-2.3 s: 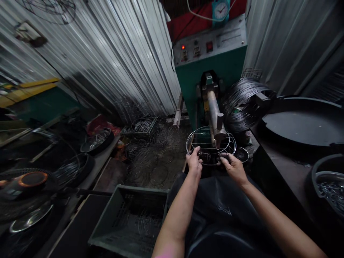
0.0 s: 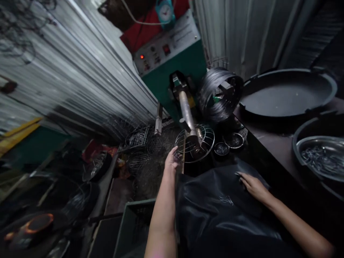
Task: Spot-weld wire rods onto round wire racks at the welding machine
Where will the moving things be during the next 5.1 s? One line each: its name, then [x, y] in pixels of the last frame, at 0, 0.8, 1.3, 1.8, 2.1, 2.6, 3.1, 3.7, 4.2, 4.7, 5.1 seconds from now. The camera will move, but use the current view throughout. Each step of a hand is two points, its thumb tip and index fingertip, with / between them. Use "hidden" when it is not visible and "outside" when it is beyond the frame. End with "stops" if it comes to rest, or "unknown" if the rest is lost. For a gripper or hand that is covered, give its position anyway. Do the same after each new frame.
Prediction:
round wire rack: [195, 143] [197, 146] [188, 146] [191, 144] [189, 143] [190, 143] [190, 142] [192, 144] [194, 142] [193, 147] [192, 144]
bunch of short wire rods: [240, 178] [213, 153] [237, 169] [209, 155] [204, 154] [203, 153] [202, 152] [202, 151] [231, 170] [204, 157] [203, 157]
right hand: [240, 179]/[235, 176] [210, 152]/[209, 152] [237, 173]/[236, 171] [206, 154]/[208, 154] [203, 154]/[202, 153] [202, 155]/[201, 155] [201, 152]/[202, 152] [201, 151]/[201, 151] [231, 172]/[231, 171] [202, 157]/[205, 157] [202, 159]/[201, 157]

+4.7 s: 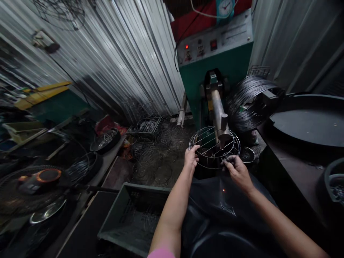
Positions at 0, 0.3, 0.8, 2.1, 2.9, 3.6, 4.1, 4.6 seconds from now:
bunch of short wire rods: [226, 161] [224, 161] [224, 158] [246, 182] [222, 157] [224, 155] [223, 153] [250, 196]
left hand: [199, 144]/[194, 148] [200, 143]/[194, 146] [202, 142]/[197, 145] [199, 137]/[197, 143] [200, 143]/[194, 143] [202, 141]/[196, 144] [202, 141]/[197, 145] [185, 163]/[192, 165]
right hand: [224, 161]/[226, 161] [222, 162]/[221, 161] [223, 159]/[223, 159] [243, 176]/[241, 176] [220, 157]/[217, 157] [222, 154]/[220, 156] [222, 153]/[219, 155] [248, 198]/[245, 196]

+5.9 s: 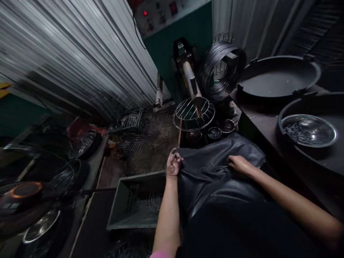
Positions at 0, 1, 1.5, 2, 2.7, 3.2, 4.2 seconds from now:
bunch of short wire rods: [228, 162] hidden hidden [229, 165] [236, 161] [235, 150] [223, 164]
right hand: [230, 163]/[229, 164] [226, 171]/[224, 168] [228, 174]/[226, 171] [232, 167]/[227, 167] [238, 161]/[237, 164] [236, 156]/[236, 158] [220, 165]/[223, 168]

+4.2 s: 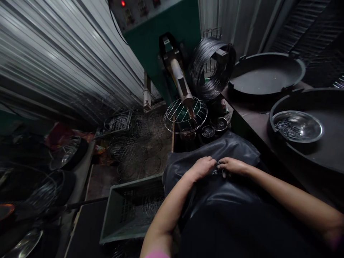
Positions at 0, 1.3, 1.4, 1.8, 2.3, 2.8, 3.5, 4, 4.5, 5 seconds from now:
bunch of short wire rods: [218, 166] [233, 153] [229, 154] [218, 160] [218, 159] [220, 154] [235, 147] [236, 145] [229, 139] [196, 124]
left hand: [214, 166]/[214, 167] [212, 162]/[212, 155] [215, 158]/[214, 152] [219, 159]/[219, 154] [219, 156]/[216, 155] [220, 153]/[218, 151] [170, 115]/[169, 119] [172, 115]/[170, 119] unknown
right hand: [215, 167]/[219, 170] [231, 155]/[233, 157] [228, 156]/[229, 158] [218, 163]/[219, 167] [218, 161]/[218, 162] [221, 156]/[221, 159] [234, 148]/[237, 148] [232, 147]/[237, 149] [225, 137]/[225, 139] [195, 125]/[195, 127]

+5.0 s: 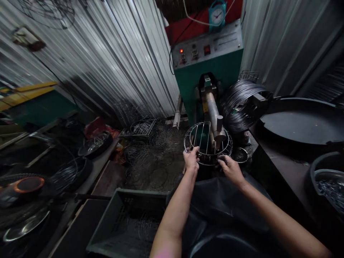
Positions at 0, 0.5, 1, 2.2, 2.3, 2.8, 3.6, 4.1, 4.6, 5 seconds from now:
round wire rack: [208, 143] [210, 145] [209, 143] [211, 146] [212, 146] [209, 147] [211, 149] [214, 148] [209, 146] [210, 145]
bunch of short wire rods: [220, 159] [221, 159] [221, 155] [254, 185] [251, 183] [222, 162] [249, 184] [232, 161] [222, 160] [222, 158]
right hand: [218, 160]/[217, 161] [219, 158]/[218, 159] [219, 155]/[218, 156] [252, 186]/[250, 182] [248, 182]/[248, 180] [222, 160]/[219, 158] [249, 190]/[247, 185] [231, 162]/[230, 160] [221, 159]/[220, 160] [221, 158]/[220, 158]

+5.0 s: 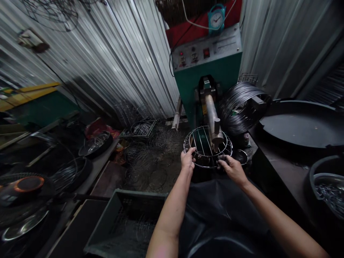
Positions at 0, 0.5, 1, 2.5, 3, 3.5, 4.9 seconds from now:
bunch of short wire rods: [220, 160] [218, 155] [256, 190] [240, 177] [223, 163] [220, 157] [219, 157]
right hand: [219, 160]/[218, 160] [216, 156]/[216, 157] [255, 188]/[250, 185] [235, 179]/[237, 179] [223, 164]/[221, 162] [221, 158]/[219, 157] [218, 157]/[217, 158]

